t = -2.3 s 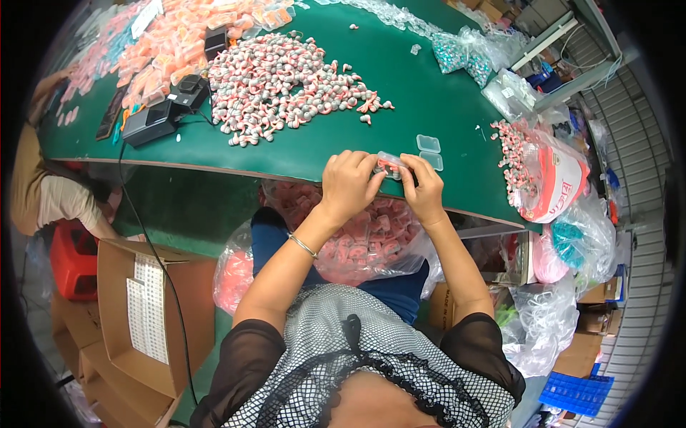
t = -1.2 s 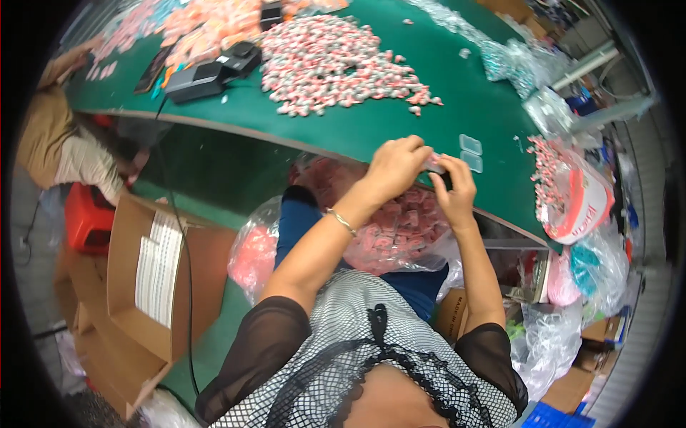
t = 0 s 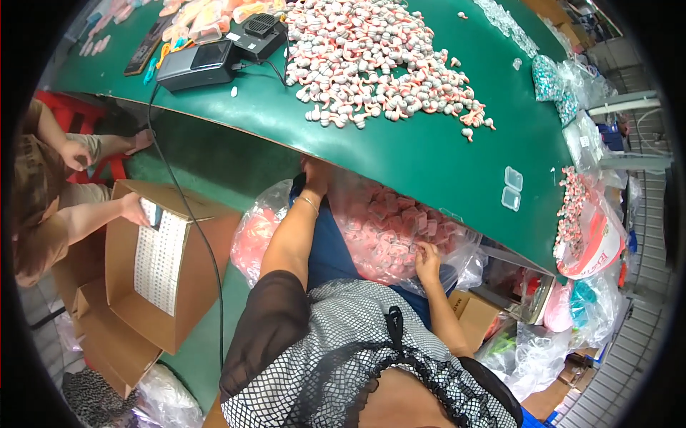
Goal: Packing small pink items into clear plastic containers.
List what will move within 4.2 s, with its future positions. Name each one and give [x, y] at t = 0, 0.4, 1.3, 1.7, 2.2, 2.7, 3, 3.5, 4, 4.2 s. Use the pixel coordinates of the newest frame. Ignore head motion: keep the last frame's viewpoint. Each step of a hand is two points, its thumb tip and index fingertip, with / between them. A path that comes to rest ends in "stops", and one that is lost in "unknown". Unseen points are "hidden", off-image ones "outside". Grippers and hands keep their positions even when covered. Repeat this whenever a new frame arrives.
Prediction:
clear plastic hinged case: [512, 188] [512, 188] [512, 188] [512, 188] [494, 187] [473, 182] [474, 180] [481, 181] [478, 174] [479, 175]
large clear bag of packed pink cases: [391, 230] [357, 217] [400, 233] [414, 243] stops
small pink and grey earplug: hidden hidden hidden hidden [450, 121] [453, 158] [458, 161] [482, 194] hidden hidden
left hand: [326, 160]/[322, 153] [271, 154]/[262, 147] [345, 180]/[343, 186] [359, 208]/[359, 193] [444, 122]/[449, 116] [452, 160]/[450, 154] [457, 160]/[457, 154] [481, 193]/[479, 188] [481, 196]/[476, 191] [480, 205]/[481, 188]
right hand: [418, 254]/[419, 245] [385, 251]/[383, 247] [406, 258]/[405, 252] [500, 226]/[499, 220] [490, 185]/[500, 189] [479, 188]/[479, 192] [553, 194]/[556, 192] [498, 198]/[500, 197] [487, 193]/[489, 194] [487, 194]/[488, 193]

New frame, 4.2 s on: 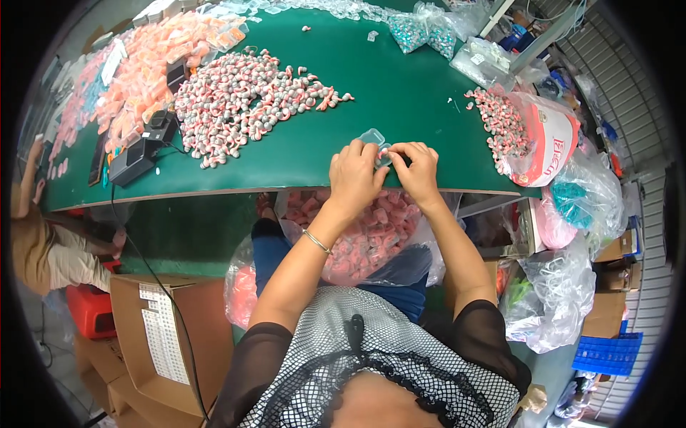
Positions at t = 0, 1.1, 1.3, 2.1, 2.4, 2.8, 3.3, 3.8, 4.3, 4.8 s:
small pink and grey earplug: [347, 97] [347, 97] [347, 97] [350, 82] [386, 132] [376, 154] hidden hidden hidden hidden
right hand: [390, 155]/[391, 155] [392, 160]/[391, 154] [393, 148]/[390, 144] [351, 88]/[349, 84] [393, 137]/[387, 128] [387, 158]/[384, 153] [393, 160]/[388, 154] [395, 176]/[388, 156] [400, 145]/[394, 124] [390, 148]/[394, 136]

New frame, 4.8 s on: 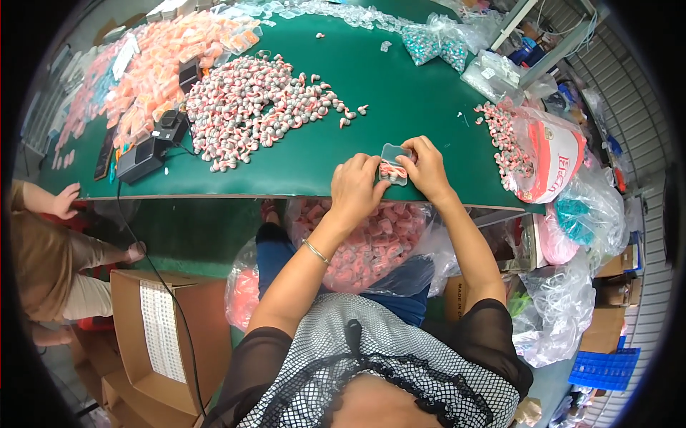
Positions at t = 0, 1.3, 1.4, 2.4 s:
left hand: [386, 184]/[380, 159] [410, 168]/[405, 165] [415, 168]/[410, 165] [375, 168]/[376, 164]
right hand: [398, 160]/[403, 149] [421, 164]/[421, 162] [424, 163]/[424, 161] [398, 168]/[398, 167]

